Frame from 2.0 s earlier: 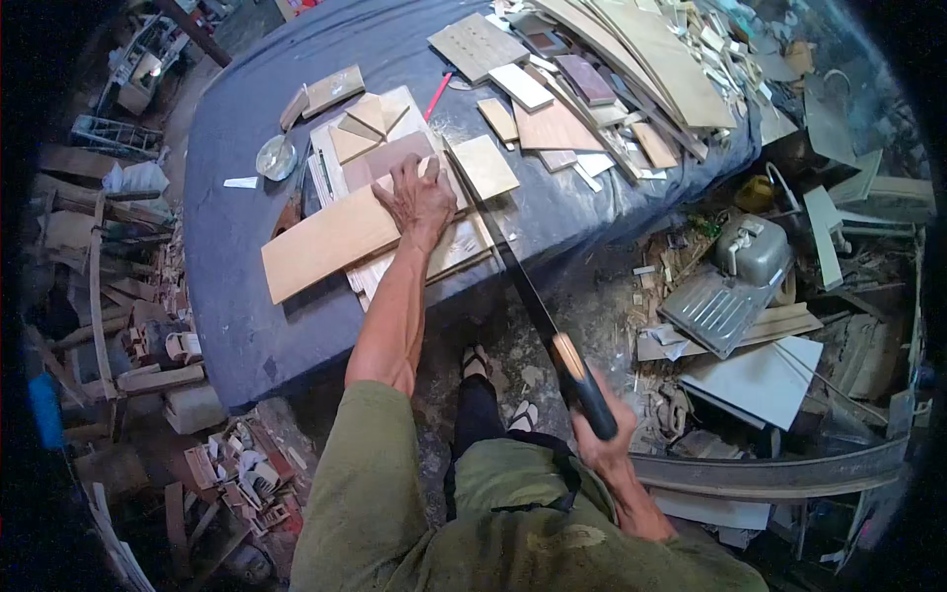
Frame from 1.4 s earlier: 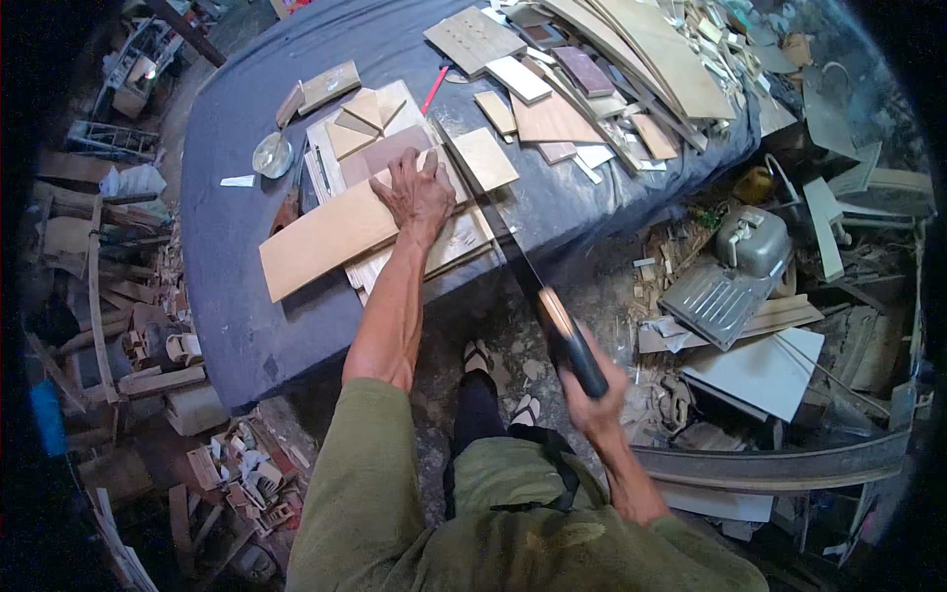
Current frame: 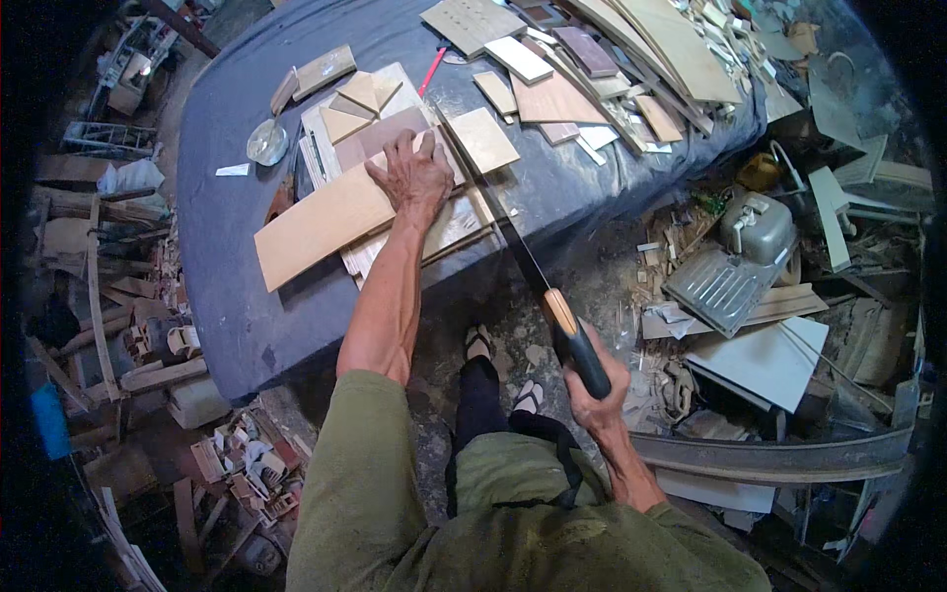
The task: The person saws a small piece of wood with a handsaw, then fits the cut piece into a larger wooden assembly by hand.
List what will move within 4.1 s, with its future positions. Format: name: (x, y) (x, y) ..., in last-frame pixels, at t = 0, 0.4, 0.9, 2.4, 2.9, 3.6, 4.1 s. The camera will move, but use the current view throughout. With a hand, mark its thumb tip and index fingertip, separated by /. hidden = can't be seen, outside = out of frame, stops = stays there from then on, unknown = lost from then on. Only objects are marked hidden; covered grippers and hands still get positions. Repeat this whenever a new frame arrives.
black handsaw with orange and black handle: (521, 253) (520, 252) (529, 267) (536, 255) (531, 257) (532, 274) (523, 260)
right hand: (570, 367)/(580, 321) (570, 368)/(579, 321) (580, 385)/(587, 339) (586, 373)/(600, 325) (580, 375)/(596, 326) (578, 393)/(593, 347) (567, 375)/(584, 326)

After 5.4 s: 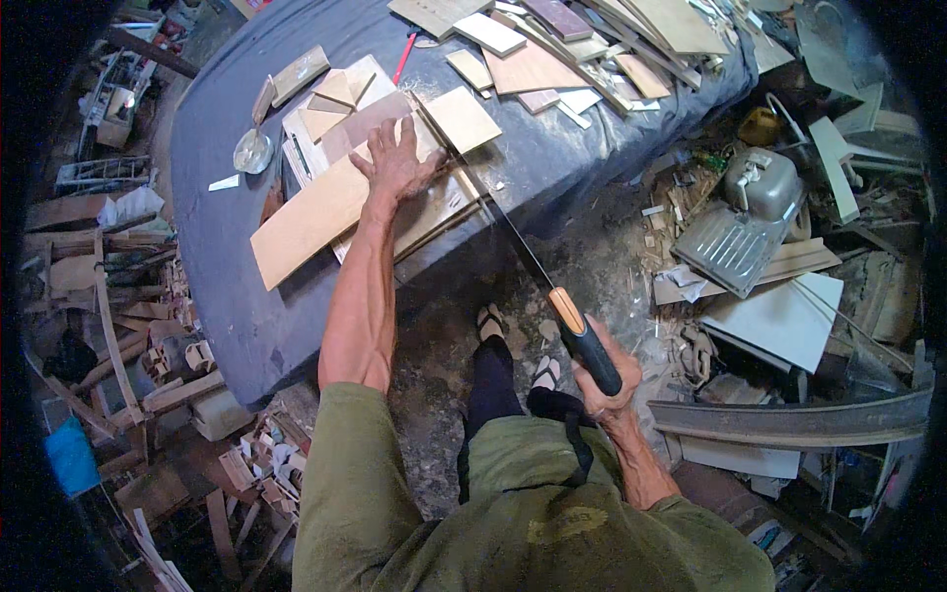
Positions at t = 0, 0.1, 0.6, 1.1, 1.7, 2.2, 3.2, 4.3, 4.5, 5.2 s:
black handsaw with orange and black handle: (516, 241) (516, 241) (509, 223) (512, 230) (521, 248) (496, 204) (521, 248) (493, 198) (499, 183) (504, 206)
left hand: (442, 155)/(405, 122) (442, 155)/(405, 122) (443, 155)/(406, 121) (441, 153)/(405, 121) (440, 155)/(405, 122) (426, 137)/(398, 120) (417, 144)/(405, 127) stops
right hand: (578, 364)/(590, 317) (576, 363)/(588, 317) (566, 341)/(576, 291) (568, 346)/(576, 296) (583, 364)/(588, 317) (553, 305)/(560, 254) (577, 359)/(584, 315) (549, 303)/(553, 253) (550, 290)/(559, 240) (567, 312)/(574, 259)

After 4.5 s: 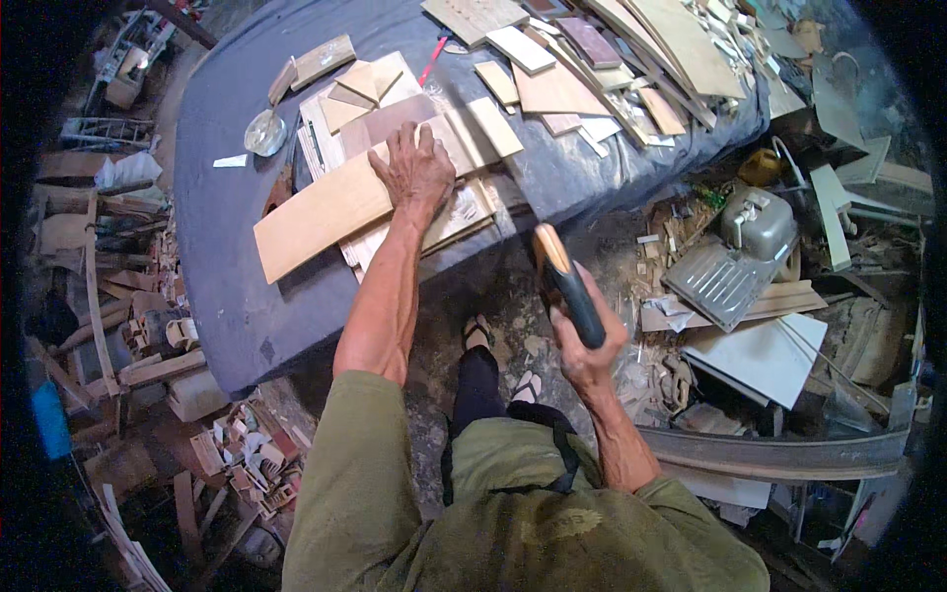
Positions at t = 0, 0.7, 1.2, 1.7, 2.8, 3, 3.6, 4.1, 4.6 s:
black handsaw with orange and black handle: (521, 200) (522, 223) (527, 242) (535, 261) (527, 249) (512, 212) (515, 216) (523, 241) (534, 261)
right hand: (558, 310)/(573, 263) (571, 332)/(584, 283) (576, 355)/(592, 306) (579, 381)/(597, 337) (577, 372)/(588, 326) (562, 321)/(571, 272) (563, 340)/(572, 294) (573, 356)/(583, 307) (581, 366)/(591, 323)

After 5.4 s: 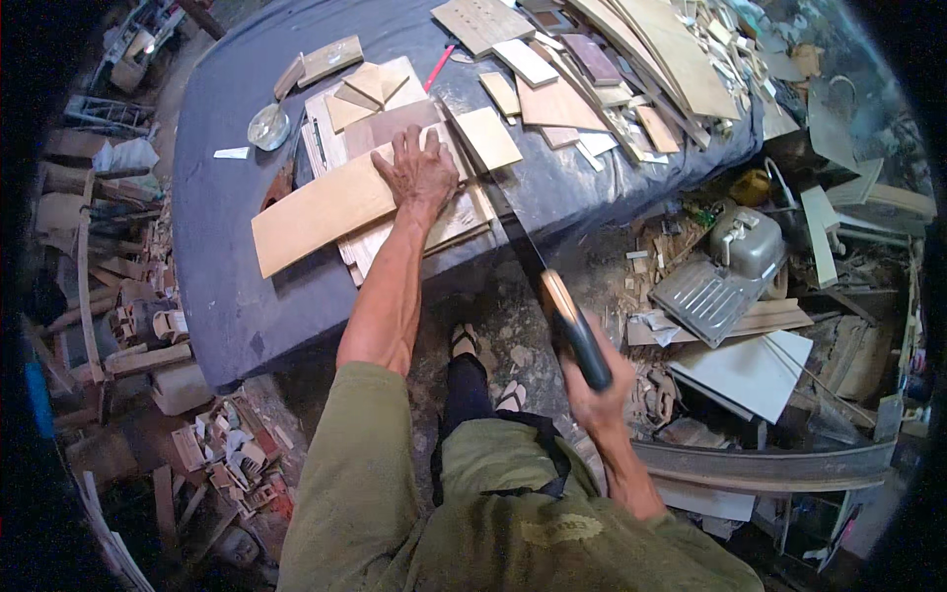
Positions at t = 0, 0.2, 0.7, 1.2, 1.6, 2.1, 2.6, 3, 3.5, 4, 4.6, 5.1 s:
black handsaw with orange and black handle: (522, 241) (515, 237) (521, 241) (514, 228) (520, 258) (518, 248) (538, 299) (532, 285) (531, 283) (526, 285) (532, 283) (541, 274)
long light wooden plank: (374, 192) (372, 195) (374, 193) (375, 193) (371, 195) (374, 191) (378, 192) (377, 192) (378, 191) (378, 189) (382, 195) (395, 169)
flat reddish-brown wooden block: (385, 127) (385, 127) (385, 127) (385, 127) (385, 127) (385, 127) (385, 127) (385, 127) (385, 127) (385, 127) (385, 127) (422, 181)
left hand: (442, 153)/(434, 138) (441, 156)/(433, 140) (442, 155)/(434, 138) (440, 152)/(432, 135) (440, 155)/(431, 138) (439, 154)/(432, 137) (436, 153)/(429, 137) (440, 154)/(432, 137) (439, 154)/(432, 137) (442, 153)/(436, 137) (442, 214)/(429, 152) (451, 193)/(452, 124)
right hand: (569, 356)/(580, 307) (564, 348)/(573, 300) (568, 354)/(577, 302) (561, 340)/(567, 290) (571, 364)/(578, 320) (566, 369)/(577, 323) (578, 420)/(588, 380) (578, 414)/(586, 376) (576, 409)/(588, 371) (560, 408)/(576, 366) (577, 405)/(587, 367) (576, 401)/(591, 362)

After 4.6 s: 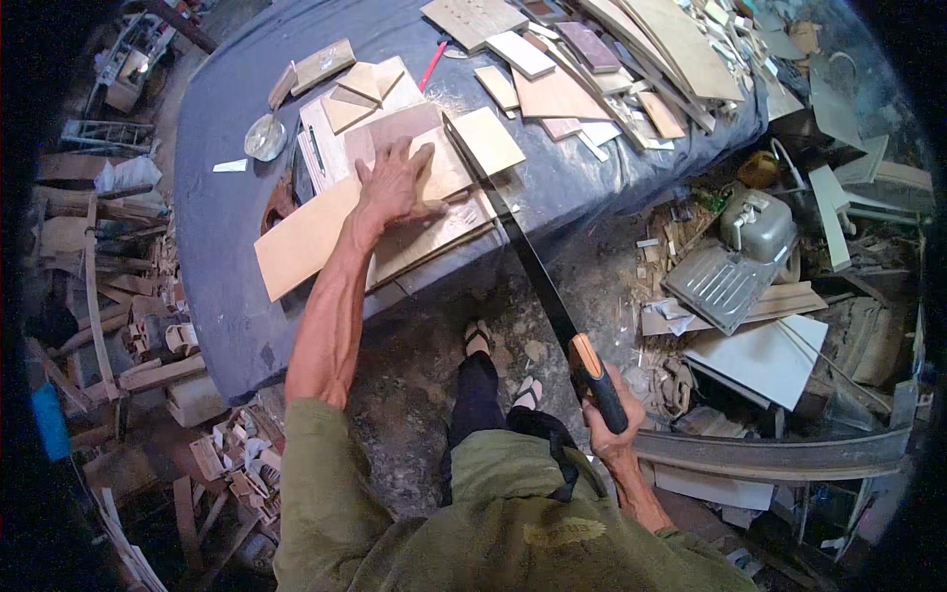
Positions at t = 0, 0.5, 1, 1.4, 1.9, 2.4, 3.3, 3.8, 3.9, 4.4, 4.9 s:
black handsaw with orange and black handle: (540, 280) (549, 269) (537, 256) (528, 264) (527, 265) (536, 282) (545, 310) (519, 252) (520, 249) (520, 250) (522, 261)
long light wooden plank: (382, 198) (393, 171) (384, 167) (373, 184) stops
flat reddish-brown wooden block: (389, 139) (420, 181) (409, 190) (404, 201) stops
left hand: (444, 214)/(427, 150) (452, 191)/(449, 121) (438, 185)/(422, 107) (430, 193)/(409, 117) (432, 141)/(418, 124) (428, 143)/(420, 127) stops
right hand: (591, 402)/(599, 363) (590, 398)/(604, 358) (580, 385)/(593, 341) (580, 391)/(592, 344) (576, 386)/(587, 342) (582, 401)/(594, 358) (585, 421)/(598, 379) (567, 372)/(580, 328) (565, 368)/(578, 324) (566, 367)/(580, 320) (573, 379)/(586, 334)

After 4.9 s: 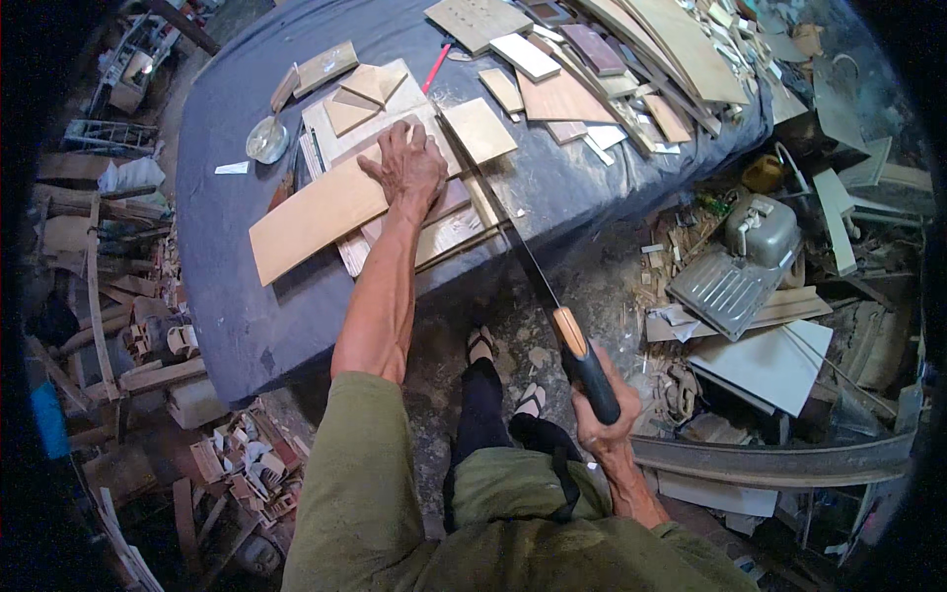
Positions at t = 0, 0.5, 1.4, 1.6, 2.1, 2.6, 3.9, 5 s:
black handsaw with orange and black handle: (528, 266) (525, 254) (524, 264) (528, 268) (540, 297) (531, 278) (514, 181) (515, 244)
right hand: (580, 387)/(593, 342) (574, 374)/(587, 325) (574, 380)/(586, 337) (579, 378)/(590, 339) (586, 407)/(595, 367) (589, 408)/(601, 370) (572, 265)/(569, 240) (573, 355)/(579, 306)

